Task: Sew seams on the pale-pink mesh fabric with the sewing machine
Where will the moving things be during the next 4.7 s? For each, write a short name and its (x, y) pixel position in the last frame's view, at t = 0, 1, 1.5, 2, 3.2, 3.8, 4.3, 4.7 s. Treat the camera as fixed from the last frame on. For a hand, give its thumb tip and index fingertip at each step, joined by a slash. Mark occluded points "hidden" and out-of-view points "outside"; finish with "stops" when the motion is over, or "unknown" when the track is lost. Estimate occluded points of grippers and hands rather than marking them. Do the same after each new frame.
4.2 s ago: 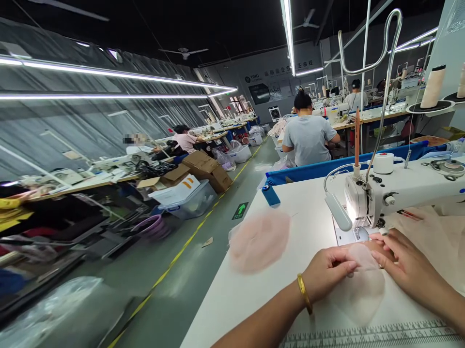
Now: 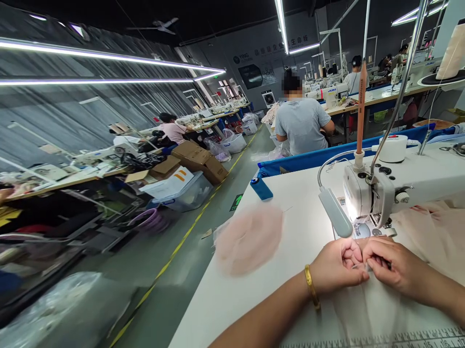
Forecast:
pale-pink mesh fabric piece: (368, 287) (367, 280) (367, 278) (364, 276) (366, 278) stops
left hand: (372, 282)/(356, 261) (370, 266)/(355, 266) (373, 262)/(358, 261) (364, 258)/(361, 258) (364, 267)/(357, 265) (358, 263)/(356, 266) stops
right hand: (368, 260)/(374, 271) (364, 254)/(370, 267) (366, 252)/(371, 266) (367, 257)/(368, 261) (370, 254)/(369, 265) (377, 261)/(367, 267) (377, 269)/(366, 270) (374, 266)/(365, 265)

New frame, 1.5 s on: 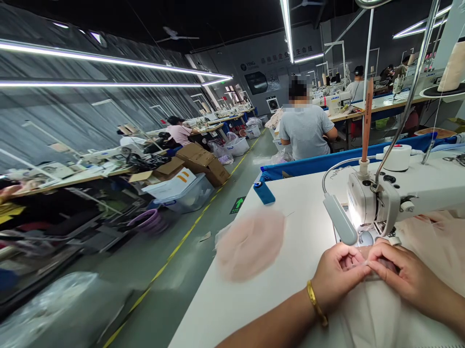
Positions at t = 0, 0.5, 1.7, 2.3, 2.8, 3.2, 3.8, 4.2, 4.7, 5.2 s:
left hand: (376, 271)/(361, 269) (367, 266)/(364, 266) (367, 276)/(360, 273) (362, 271)/(359, 275) (361, 272)/(359, 276) (364, 270)/(363, 277) (364, 274)/(367, 274) (360, 270)/(364, 277) (364, 272)/(369, 272) (367, 274)/(377, 266)
right hand: (370, 261)/(375, 275) (370, 266)/(371, 270) (374, 262)/(373, 274) (381, 270)/(371, 276) (381, 278)/(370, 279) (378, 275)/(368, 274) (379, 277)/(374, 283) (381, 280)/(374, 286) stops

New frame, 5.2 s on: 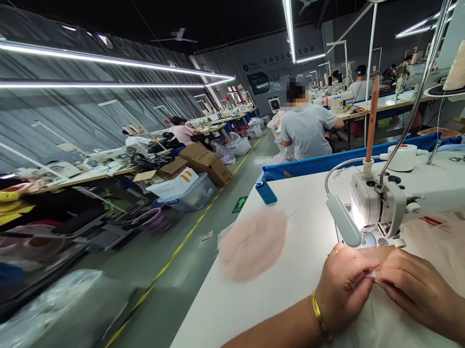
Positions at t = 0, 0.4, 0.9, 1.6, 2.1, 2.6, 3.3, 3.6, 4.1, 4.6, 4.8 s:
left hand: (371, 276)/(380, 268) (367, 276)/(370, 281) (367, 278)/(376, 284) (370, 275)/(373, 280) (371, 273)/(377, 279) (368, 275)/(378, 271) (369, 276)/(375, 277) (369, 277)/(375, 272) (369, 273)/(373, 274) (369, 276)/(371, 279) (371, 277)/(373, 280)
right hand: (386, 283)/(378, 288) (386, 281)/(379, 287) (388, 284)/(382, 292) (388, 283)/(381, 292) (387, 279)/(380, 286) (388, 282)/(380, 290) (390, 282)/(382, 292) (390, 283)/(381, 290) (389, 283)/(382, 291) (386, 282)/(372, 274) (387, 281)/(377, 283)

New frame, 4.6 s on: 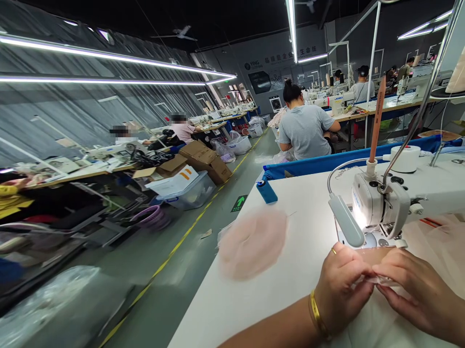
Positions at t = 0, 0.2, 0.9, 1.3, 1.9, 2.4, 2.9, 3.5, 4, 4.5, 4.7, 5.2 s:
pale-pink mesh fabric piece: (377, 298) (378, 299) (379, 300) (378, 301) (393, 334) (374, 281) (377, 278) (379, 274) (379, 274) (376, 272) (376, 256) (378, 250)
left hand: (370, 277)/(373, 280) (372, 277)/(375, 280) (370, 281)/(378, 281) (372, 281)/(378, 286) (401, 324)/(387, 328) (366, 267)/(366, 274) (369, 270)/(365, 272) (370, 267)/(364, 266) (375, 269)/(365, 264) (361, 281)/(366, 280) (362, 262)/(367, 260) (366, 254)/(367, 260)
right hand: (387, 283)/(373, 275) (388, 282)/(378, 284) (392, 284)/(379, 288) (387, 283)/(383, 292) (396, 301)/(403, 321) (369, 250)/(374, 260) (383, 259)/(369, 258) (379, 249)/(365, 241) (380, 251)/(365, 239) unknown

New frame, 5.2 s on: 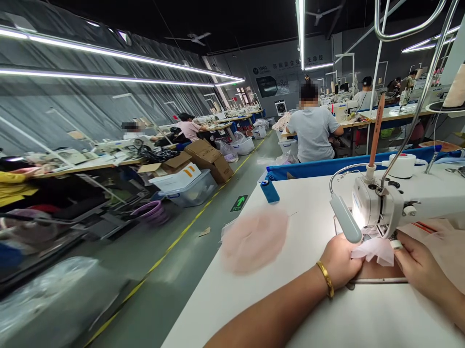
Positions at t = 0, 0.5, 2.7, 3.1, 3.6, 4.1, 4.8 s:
pale-pink mesh fabric piece: (374, 251) (375, 251) (369, 264) (370, 254) (371, 256) (370, 261) (367, 259)
left hand: (363, 256)/(364, 261) (369, 261)/(363, 264) (362, 263)/(361, 266) (357, 252)/(363, 257) (365, 261)/(365, 262) (354, 273)/(359, 279) (354, 262)/(354, 271)
right hand: (388, 242)/(378, 243) (387, 244)/(373, 242) (381, 264)/(372, 258) (378, 259)/(369, 257) (382, 259)/(375, 267) (382, 276)/(383, 286) (385, 266)/(371, 266)

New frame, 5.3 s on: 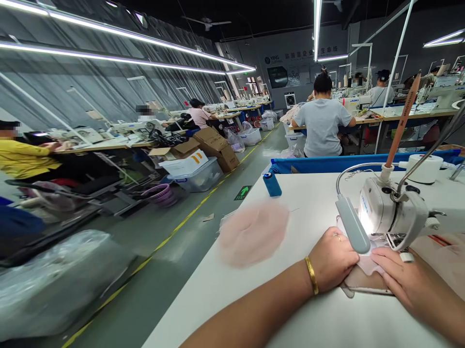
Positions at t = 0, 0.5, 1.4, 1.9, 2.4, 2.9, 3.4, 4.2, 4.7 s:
pale-pink mesh fabric piece: (368, 262) (368, 256) (365, 273) (370, 271) (370, 271) (370, 270) (368, 267) (366, 260) (365, 255)
left hand: (355, 259)/(353, 265) (355, 255)/(355, 254) (355, 272)/(352, 276) (363, 285)/(355, 280) (364, 284)/(361, 276) (356, 270)/(361, 269) (357, 272)/(357, 270) (356, 267)/(358, 272) (357, 263)/(359, 264)
right hand: (386, 270)/(371, 263) (383, 262)/(369, 248) (385, 279)/(367, 280) (389, 282)/(375, 284) (389, 280)/(372, 280) (392, 272)/(370, 267) (391, 272)/(369, 266) (388, 271)/(368, 267) (390, 269)/(368, 261)

